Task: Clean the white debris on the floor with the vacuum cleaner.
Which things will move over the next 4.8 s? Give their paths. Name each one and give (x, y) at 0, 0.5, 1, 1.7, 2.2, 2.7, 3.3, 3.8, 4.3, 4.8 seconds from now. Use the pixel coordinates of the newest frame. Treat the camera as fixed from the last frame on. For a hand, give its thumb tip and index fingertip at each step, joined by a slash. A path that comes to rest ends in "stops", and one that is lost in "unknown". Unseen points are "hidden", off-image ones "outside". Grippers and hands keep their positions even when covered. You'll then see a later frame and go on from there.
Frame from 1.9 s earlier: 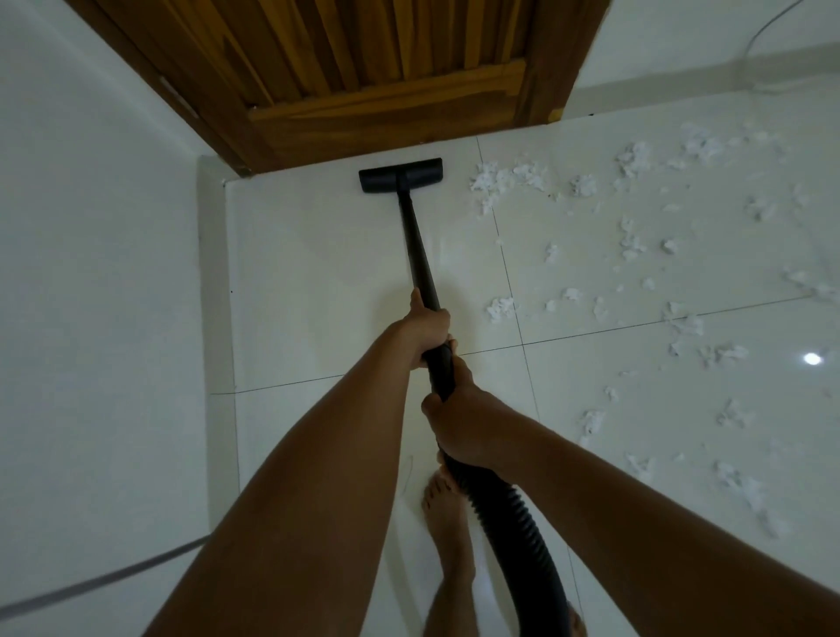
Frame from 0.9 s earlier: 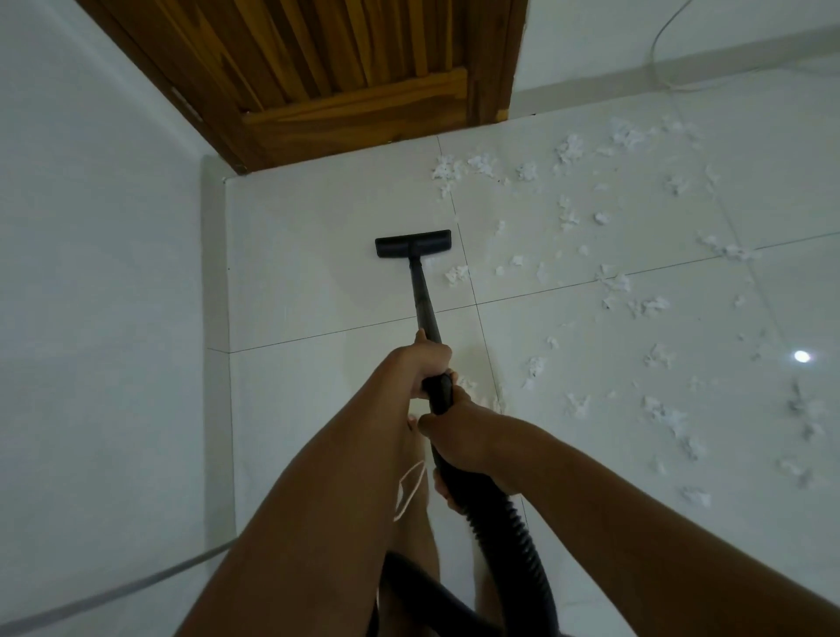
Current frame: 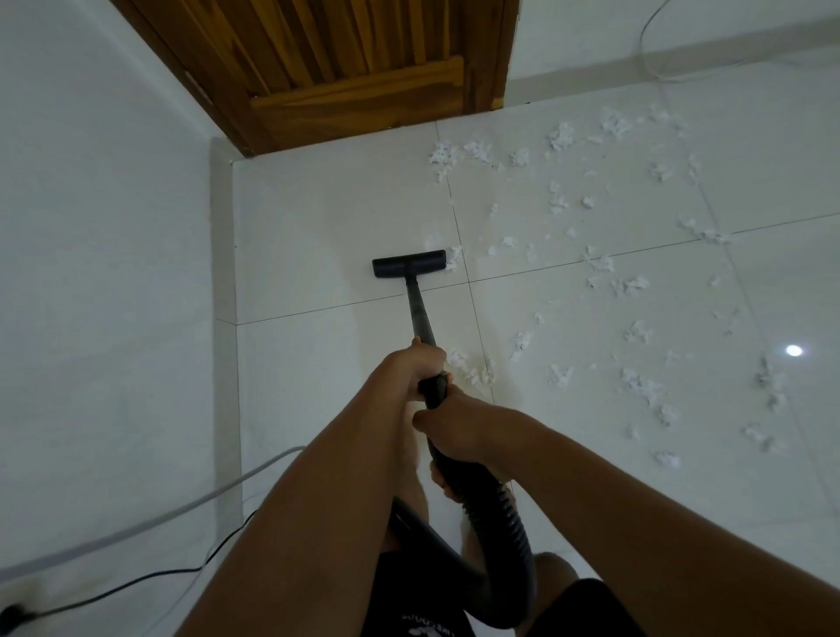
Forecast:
black vacuum wand with floor nozzle and hose: (423, 331) (422, 345) (420, 361) (387, 248) (391, 256) (407, 292) (387, 259) (416, 349) (436, 452) (461, 578)

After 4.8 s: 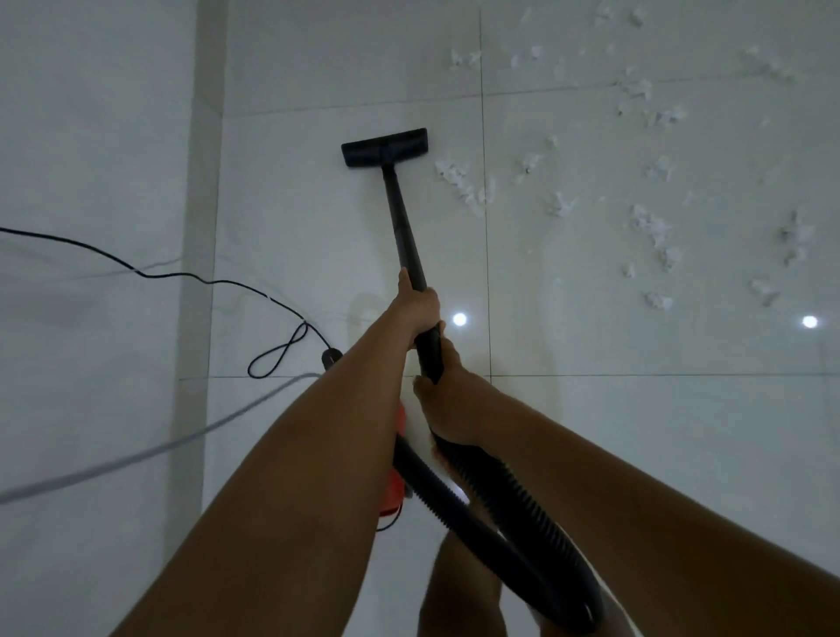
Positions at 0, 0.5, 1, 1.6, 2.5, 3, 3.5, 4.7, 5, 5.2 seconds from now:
black vacuum wand with floor nozzle and hose: (411, 263) (431, 358) (460, 470) (452, 442) (468, 549) (473, 528) (501, 469) (499, 354) (495, 322) (491, 291)
left hand: (429, 295)/(400, 269) (448, 382)/(418, 352) (474, 489)/(439, 445) (464, 463)/(433, 420) (476, 570)/(453, 507) (483, 546)/(456, 488) (511, 496)/(479, 450) (506, 386)/(478, 351) (503, 356)/(477, 323) (497, 324)/(472, 295)
right hand: (422, 376)/(442, 325) (429, 505)/(441, 436) outside/(481, 557) (448, 602)/(464, 529) outside outside outside/(512, 578) (496, 499)/(510, 443) (490, 454)/(505, 401) (484, 414)/(504, 365)

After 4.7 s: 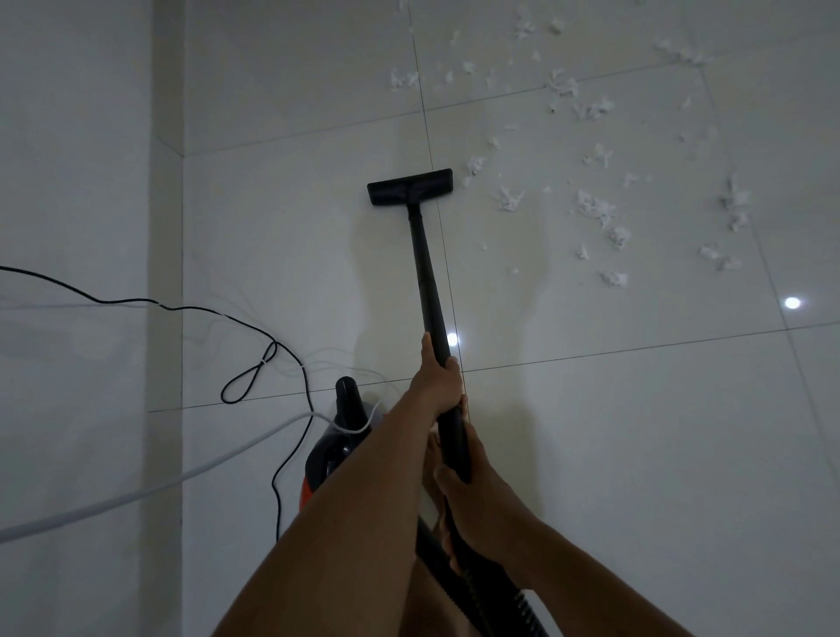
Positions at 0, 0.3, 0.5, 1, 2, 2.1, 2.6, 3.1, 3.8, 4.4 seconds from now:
black vacuum wand with floor nozzle and hose: (436, 326) (431, 297) (425, 269) (416, 229) (420, 265) (416, 251) (405, 171) (418, 93) (407, 74) (388, 48)
left hand: (452, 361)/(424, 332) (448, 332)/(421, 306) (439, 303)/(414, 281) (428, 262)/(403, 240) (435, 301)/(410, 273) (431, 286)/(405, 261) (421, 207)/(398, 190) (436, 136)/(412, 124) (428, 122)/(407, 112) (407, 101)/(387, 84)
right hand: (437, 463)/(449, 407) (429, 419)/(441, 367) (421, 381)/(440, 334) (406, 332)/(422, 291) (412, 375)/(431, 333) (407, 357)/(428, 317) (395, 254)/(414, 233) (422, 164)/(422, 152) (402, 134)/(411, 129) (376, 110)/(384, 98)

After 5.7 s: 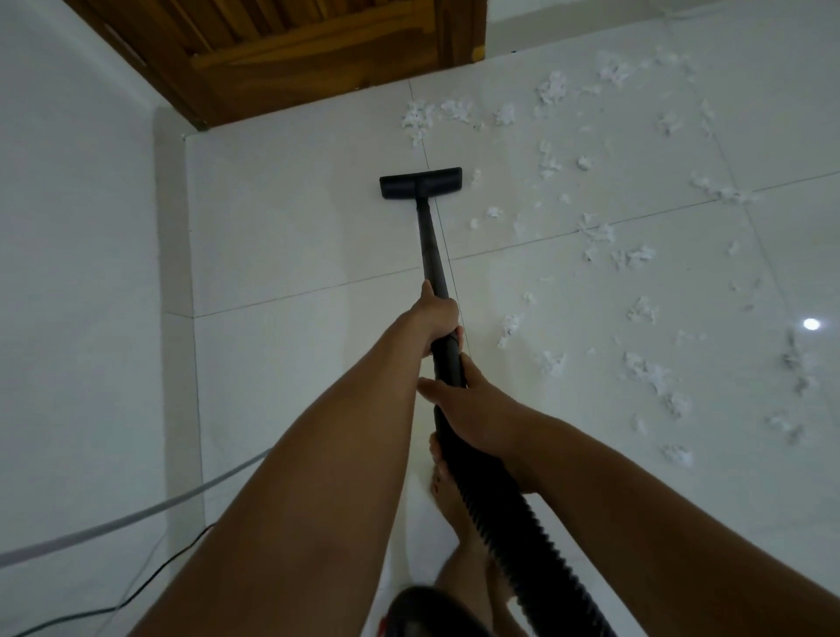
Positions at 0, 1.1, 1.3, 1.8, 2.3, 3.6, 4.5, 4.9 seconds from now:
black vacuum wand with floor nozzle and hose: (434, 276) (401, 203) (404, 211) (416, 220) (409, 175) (431, 210) (429, 125) (427, 106)
left hand: (446, 314)/(423, 279) (415, 239)/(396, 219) (419, 247)/(401, 226) (430, 258)/(412, 234) (422, 212)/(407, 194) (445, 251)/(426, 230) (439, 167)/(423, 151) (441, 148)/(423, 134)
right hand: (422, 386)/(440, 345) (380, 294)/(406, 256) (388, 302)/(413, 262) (407, 316)/(427, 274) (402, 258)/(420, 227) (430, 300)/(449, 264) (420, 191)/(441, 168) (419, 169)/(438, 145)

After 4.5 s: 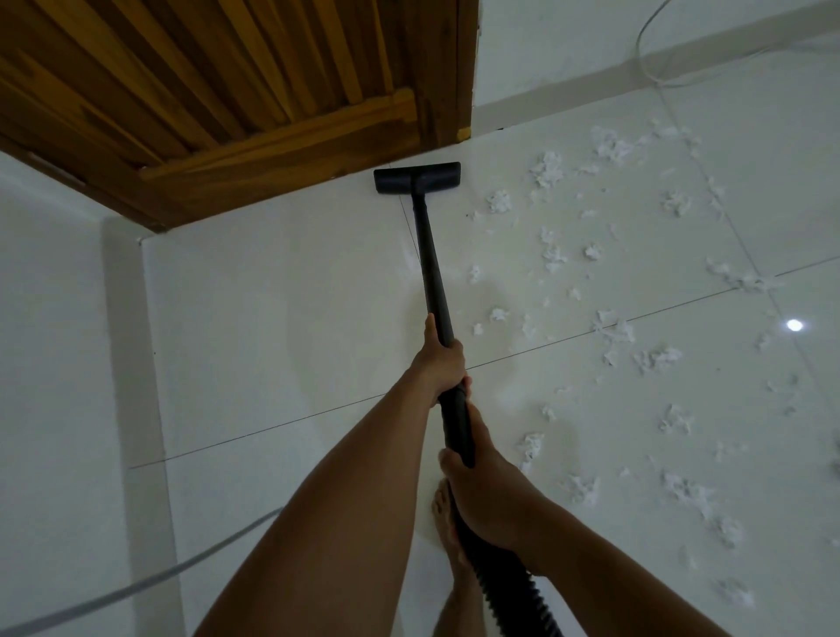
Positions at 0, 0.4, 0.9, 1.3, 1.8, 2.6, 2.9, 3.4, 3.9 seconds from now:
black vacuum wand with floor nozzle and hose: (440, 310) (437, 292) (428, 295) (417, 242) (428, 220) (400, 253) (397, 239) (408, 285) (469, 450)
left hand: (453, 344)/(429, 314) (454, 326)/(428, 297) (455, 338)/(424, 306) (442, 293)/(420, 267) (452, 266)/(427, 245) (434, 298)/(426, 288) (423, 283)/(408, 264) (431, 326)/(408, 297) (488, 476)/(447, 432)
right hand: (446, 442)/(467, 387) (445, 422)/(461, 366) (443, 444)/(452, 378) (428, 368)/(434, 312) (442, 334)/(448, 288) (409, 381)/(420, 324) (397, 361)/(416, 307) (411, 424)/(434, 347) outside/(515, 552)

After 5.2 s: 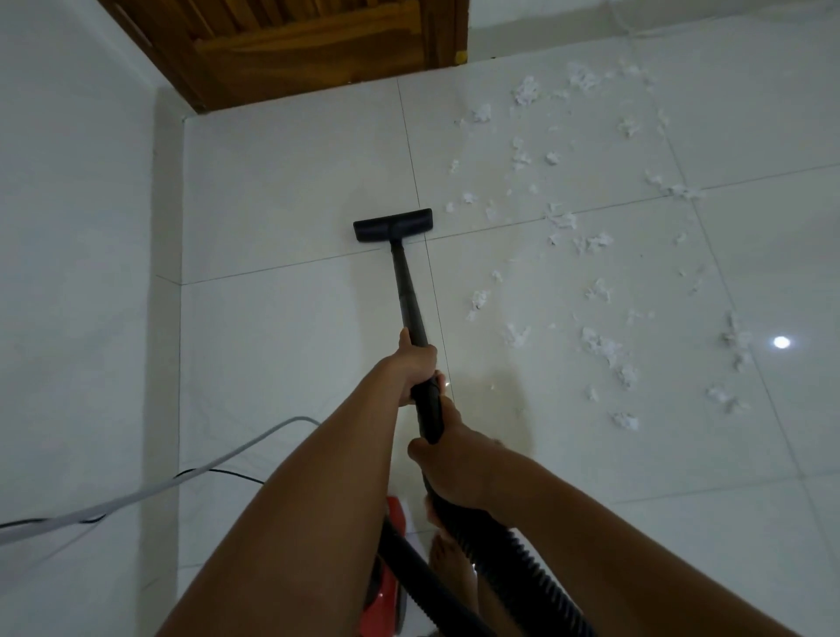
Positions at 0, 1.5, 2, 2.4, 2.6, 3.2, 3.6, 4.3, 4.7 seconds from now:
black vacuum wand with floor nozzle and hose: (413, 323) outside outside outside outside outside outside outside outside
left hand: (431, 357)/(410, 333) outside outside outside outside outside outside outside outside
right hand: (416, 444)/(441, 383) outside outside outside outside outside outside outside outside

